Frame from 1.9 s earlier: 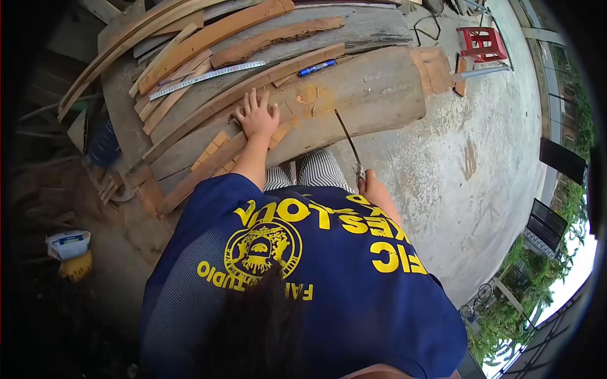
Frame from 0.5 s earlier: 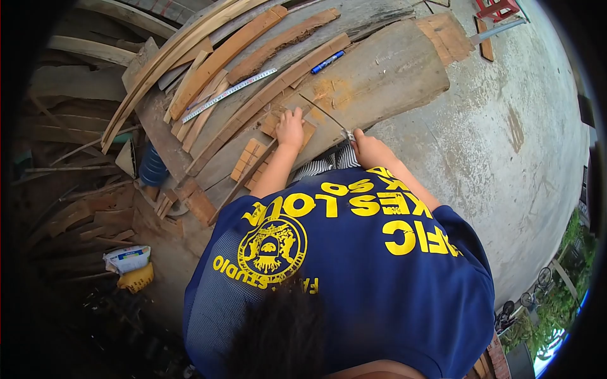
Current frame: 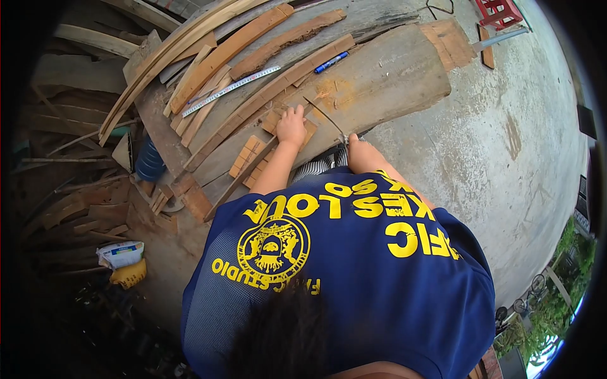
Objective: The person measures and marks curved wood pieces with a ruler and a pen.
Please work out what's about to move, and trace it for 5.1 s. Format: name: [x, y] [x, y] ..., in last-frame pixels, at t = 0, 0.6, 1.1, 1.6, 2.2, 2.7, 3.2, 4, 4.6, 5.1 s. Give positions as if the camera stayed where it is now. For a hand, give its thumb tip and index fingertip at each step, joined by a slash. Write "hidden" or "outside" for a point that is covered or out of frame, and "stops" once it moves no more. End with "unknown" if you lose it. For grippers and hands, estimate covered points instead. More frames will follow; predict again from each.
hacksaw blade with cloth-wrapped handle: [333, 123] [334, 123] [347, 115] [352, 22] [360, 95] [338, 74] [395, 84] [369, 99] [323, 119] [326, 121]
curved wood strip with pointed end: [258, 161] [269, 153] [260, 149] [253, 137] [249, 138] [244, 142] [255, 136] [259, 149] stops
left hand: [304, 120]/[299, 114] [303, 119]/[298, 113] [300, 119]/[303, 113] [304, 127]/[308, 121] [319, 139]/[316, 111] [320, 139]/[322, 124] [265, 144]/[252, 126] [266, 145]/[256, 136] [267, 158]/[256, 139] [272, 103]/[262, 105]
right hand: [354, 149]/[355, 145] [354, 148]/[353, 140] [376, 121]/[371, 115] [368, 30]/[369, 21] [366, 136]/[365, 133] [318, 122]/[325, 109] [381, 119]/[389, 117] [370, 136]/[377, 134] [347, 145]/[344, 133] [352, 151]/[343, 131]

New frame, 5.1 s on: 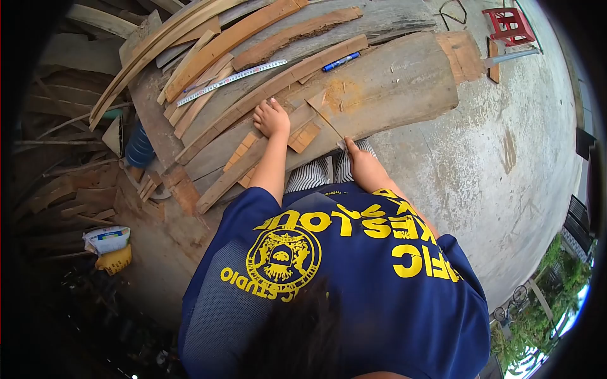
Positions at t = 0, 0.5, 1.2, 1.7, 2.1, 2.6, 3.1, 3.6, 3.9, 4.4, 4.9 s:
hacksaw blade with cloth-wrapped handle: [332, 126] [323, 116] [334, 120] [323, 115] [321, 117] [316, 111] [314, 111] [320, 113] [321, 115] [337, 128] [320, 114]
right hand: [356, 160]/[349, 138] [351, 151]/[340, 129] [361, 157]/[356, 132] [341, 139]/[338, 124] [338, 143]/[343, 143] [335, 138]/[339, 138] [332, 137]/[335, 137] [342, 139]/[343, 138] [343, 143]/[347, 143] [362, 155]/[364, 154] [342, 141]/[344, 138]

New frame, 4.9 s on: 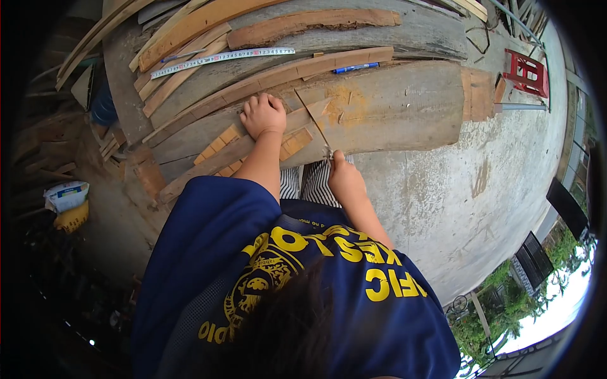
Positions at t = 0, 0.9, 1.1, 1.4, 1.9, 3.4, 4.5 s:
hacksaw blade with cloth-wrapped handle: [319, 128] [315, 122] [330, 150] [314, 120] [323, 137] [323, 141] [314, 121]
right hand: [336, 166]/[338, 162] [327, 155]/[331, 155] [342, 187]/[344, 186] [327, 156]/[330, 154] [338, 174]/[340, 170] [337, 180]/[339, 178] [328, 153]/[330, 152]

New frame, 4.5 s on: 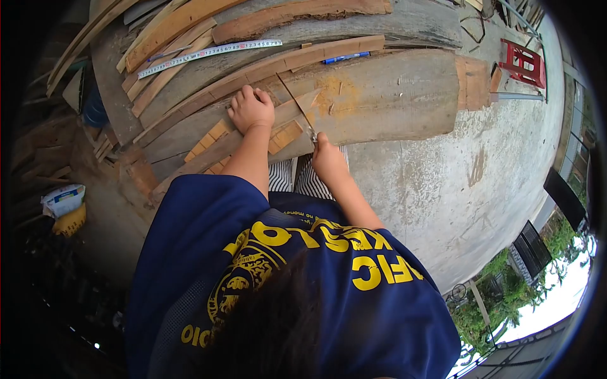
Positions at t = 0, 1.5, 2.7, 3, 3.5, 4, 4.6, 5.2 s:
hacksaw blade with cloth-wrapped handle: [303, 113] [310, 129] [316, 135] [315, 134] [310, 132] [313, 137] [338, 91] [332, 92]
right hand: [319, 145]/[321, 144] [326, 173]/[325, 165] [334, 172]/[335, 169] [333, 169]/[332, 163] [325, 161]/[326, 155] [332, 172]/[333, 165] [309, 121]/[315, 112] [318, 129]/[330, 128]

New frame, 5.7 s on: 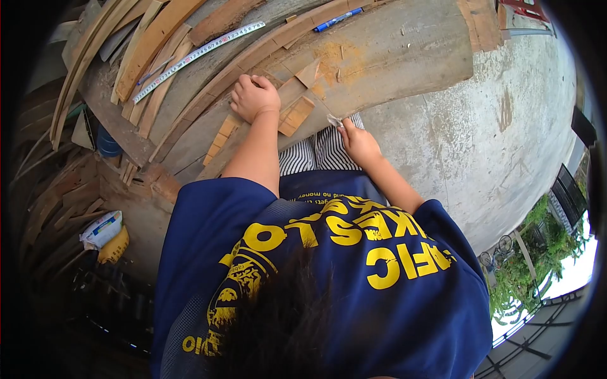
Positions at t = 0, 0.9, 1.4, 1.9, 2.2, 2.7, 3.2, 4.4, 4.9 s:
hacksaw blade with cloth-wrapped handle: [321, 104] [322, 101] [329, 109] [313, 93] [324, 104] [322, 101] [330, 113] [334, 109] [319, 99]
right hand: [339, 129]/[345, 128] [344, 131]/[351, 133] [350, 140]/[356, 142] [334, 119]/[338, 121] [345, 134]/[350, 134] [344, 129]/[350, 132] [349, 145]/[356, 148] [355, 139]/[360, 144] [338, 130]/[343, 132]

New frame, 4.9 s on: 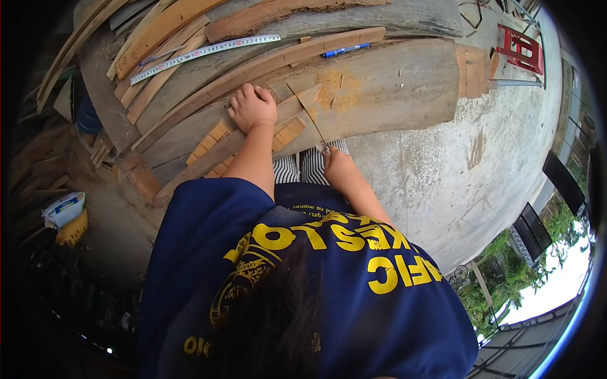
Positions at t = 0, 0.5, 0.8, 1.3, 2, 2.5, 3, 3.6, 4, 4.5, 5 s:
hacksaw blade with cloth-wrapped handle: [313, 121] [324, 137] [324, 134] [316, 123] [316, 127] [309, 111] [297, 115] [314, 120] [314, 119] [321, 126] [332, 138]
right hand: [326, 153]/[329, 156] [337, 167]/[339, 171] [338, 165]/[341, 170] [329, 152]/[335, 159] [337, 158]/[335, 146] [324, 121]/[329, 129] [295, 135]/[306, 140] [326, 139]/[329, 147] [327, 142]/[330, 150] [337, 146]/[337, 156] [352, 180]/[352, 169]

